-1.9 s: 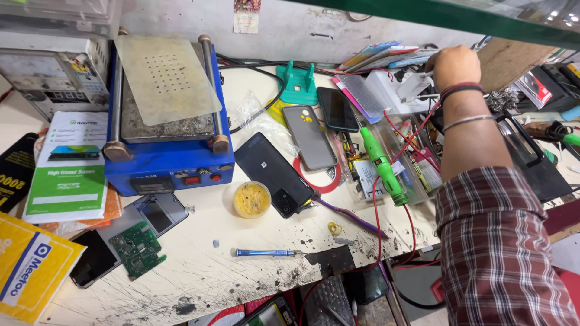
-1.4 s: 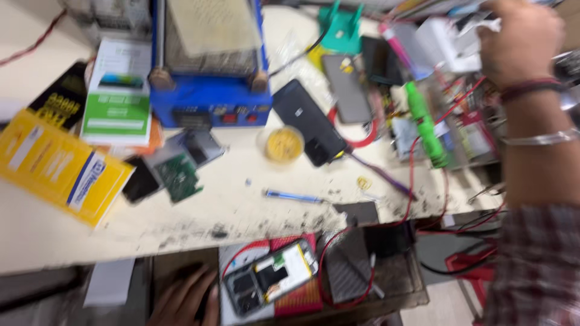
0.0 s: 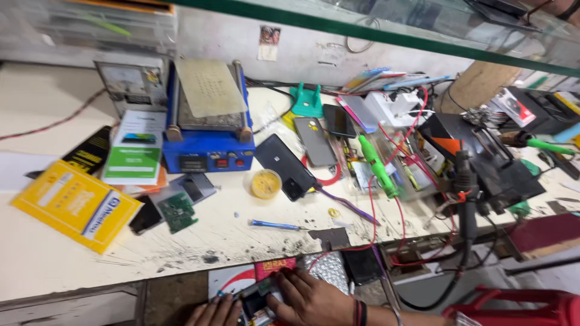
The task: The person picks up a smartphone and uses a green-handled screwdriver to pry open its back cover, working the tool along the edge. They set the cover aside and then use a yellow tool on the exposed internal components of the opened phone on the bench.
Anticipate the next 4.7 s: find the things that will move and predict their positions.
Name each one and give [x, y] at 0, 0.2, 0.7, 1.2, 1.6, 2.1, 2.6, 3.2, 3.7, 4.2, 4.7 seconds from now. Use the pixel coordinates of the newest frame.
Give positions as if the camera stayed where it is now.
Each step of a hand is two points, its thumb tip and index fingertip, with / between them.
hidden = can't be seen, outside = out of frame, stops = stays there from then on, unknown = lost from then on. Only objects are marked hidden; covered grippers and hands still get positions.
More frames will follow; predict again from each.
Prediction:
smartphone with Meetoo screen film: [259, 300] [253, 303] [253, 309] [269, 313] [271, 319] [268, 317] [242, 319] [250, 310] [248, 303] [235, 287] [235, 290]
red charging cable: [372, 243] [372, 243] [372, 243] [372, 243] [372, 243] [372, 243] [372, 243] [352, 267] [346, 269] [367, 271] [369, 271]
left hand: [236, 310]/[240, 299] outside/[241, 306] outside/[234, 311] outside/[260, 318] [265, 318]/[277, 318] [216, 304]/[278, 284] [196, 304]/[265, 281] [202, 300]/[262, 271] [203, 293]/[261, 261] [177, 284]/[233, 243] [177, 285]/[239, 243]
right hand: [288, 312]/[275, 294] [284, 321]/[274, 297] [290, 318]/[273, 294] outside/[286, 325] outside outside [354, 319]/[347, 309] outside outside outside outside

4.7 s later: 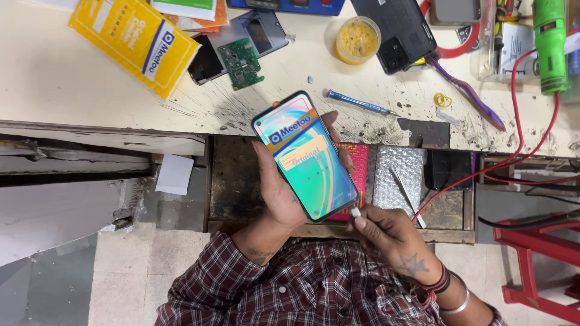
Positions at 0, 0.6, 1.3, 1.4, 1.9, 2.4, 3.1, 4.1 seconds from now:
smartphone with Meetoo screen film: [305, 157] [311, 158] [304, 154] [305, 154] [315, 168] [345, 190] [311, 155] [324, 160]
red charging cable: [471, 177] [466, 175] [463, 175] [464, 175] [506, 165] stops
left hand: [250, 142]/[318, 111] [258, 143]/[338, 122] [250, 143]/[330, 119] [249, 146]/[323, 117] [298, 158]/[335, 131] [349, 192]/[366, 164] [290, 191]/[265, 148] [294, 190]/[280, 155]
right hand: [356, 222]/[351, 235] [349, 222]/[341, 236] [348, 222]/[340, 236] [348, 221]/[341, 235] [380, 192]/[385, 173] [361, 220]/[352, 209] [352, 180]/[342, 150] [430, 48]/[447, 34]

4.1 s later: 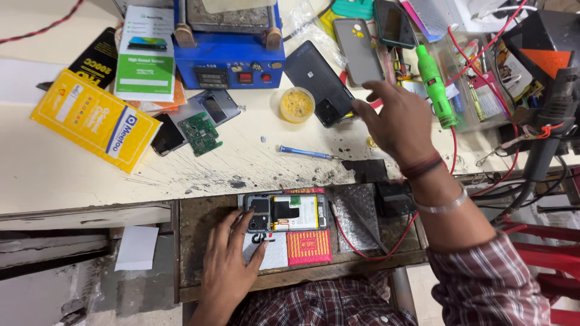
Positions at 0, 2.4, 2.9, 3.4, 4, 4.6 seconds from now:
dark phone back cover: [319, 83] hidden hidden [356, 236] [330, 244] [317, 211]
green-handled corded screwdriver tool: [434, 86] [434, 86] [434, 86] [434, 86] [432, 68] [428, 203]
right hand: [355, 109]/[365, 98] [463, 37]/[468, 25] outside outside [424, 82]/[452, 72] [417, 215]/[421, 183]

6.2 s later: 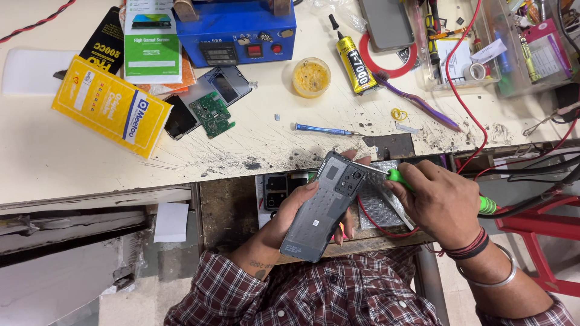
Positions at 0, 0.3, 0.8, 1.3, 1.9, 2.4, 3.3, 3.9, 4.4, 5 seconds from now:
dark phone back cover: [323, 206] [322, 207] [325, 208] [322, 209] [325, 209] [325, 209] [324, 210] [327, 217] [353, 166] [313, 159]
green-handled corded screwdriver tool: [433, 189] [435, 188] [433, 190] [427, 190] [416, 191] [415, 193] [411, 194] [413, 187] [425, 186] [411, 184]
left hand: [317, 181]/[352, 155] [319, 180]/[353, 151] [320, 183]/[351, 150] [318, 183]/[345, 145] [320, 185]/[347, 149] [321, 183]/[346, 148] [320, 183]/[343, 149] [333, 190]/[356, 169] [291, 179]/[364, 180] [344, 167]/[359, 145]
right hand: [386, 185]/[401, 172] [387, 184]/[402, 172] [385, 185]/[398, 172] [382, 181]/[396, 171] [372, 182]/[387, 175] [369, 187]/[385, 179] [367, 184]/[381, 177] [380, 187]/[392, 161] [399, 178]/[405, 171] [392, 181]/[390, 166]

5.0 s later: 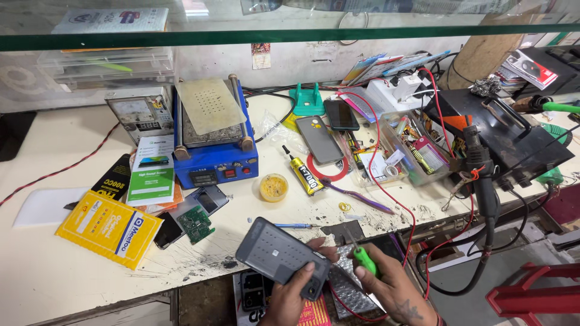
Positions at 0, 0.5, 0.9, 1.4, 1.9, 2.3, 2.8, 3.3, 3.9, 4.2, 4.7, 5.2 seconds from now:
dark phone back cover: [283, 259] [274, 267] [271, 272] stops
green-handled corded screwdriver tool: [373, 272] [377, 289] [384, 295] [384, 300] [383, 302] [383, 300] stops
left hand: [310, 262]/[321, 241] [302, 290]/[305, 267] [297, 277]/[311, 257] [299, 279]/[317, 264] [297, 280]/[312, 263] stops
right hand: [355, 270]/[351, 257] [353, 286]/[359, 274] [348, 292]/[361, 286] [345, 297]/[360, 292] [343, 296]/[358, 292] stops

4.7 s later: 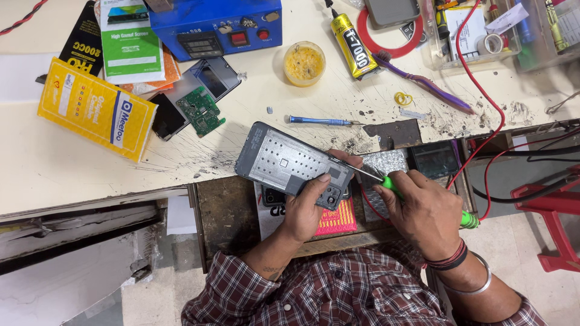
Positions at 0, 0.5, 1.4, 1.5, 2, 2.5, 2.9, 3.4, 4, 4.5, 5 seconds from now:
right hand: [376, 188]/[393, 183] [377, 188]/[397, 186] [376, 190]/[394, 187] [376, 191]/[394, 187] [376, 190]/[393, 187] [374, 189]/[393, 187] [375, 187]/[394, 185] [375, 186]/[393, 183] [376, 188]/[390, 179] [372, 187]/[388, 180] [371, 191]/[381, 178]

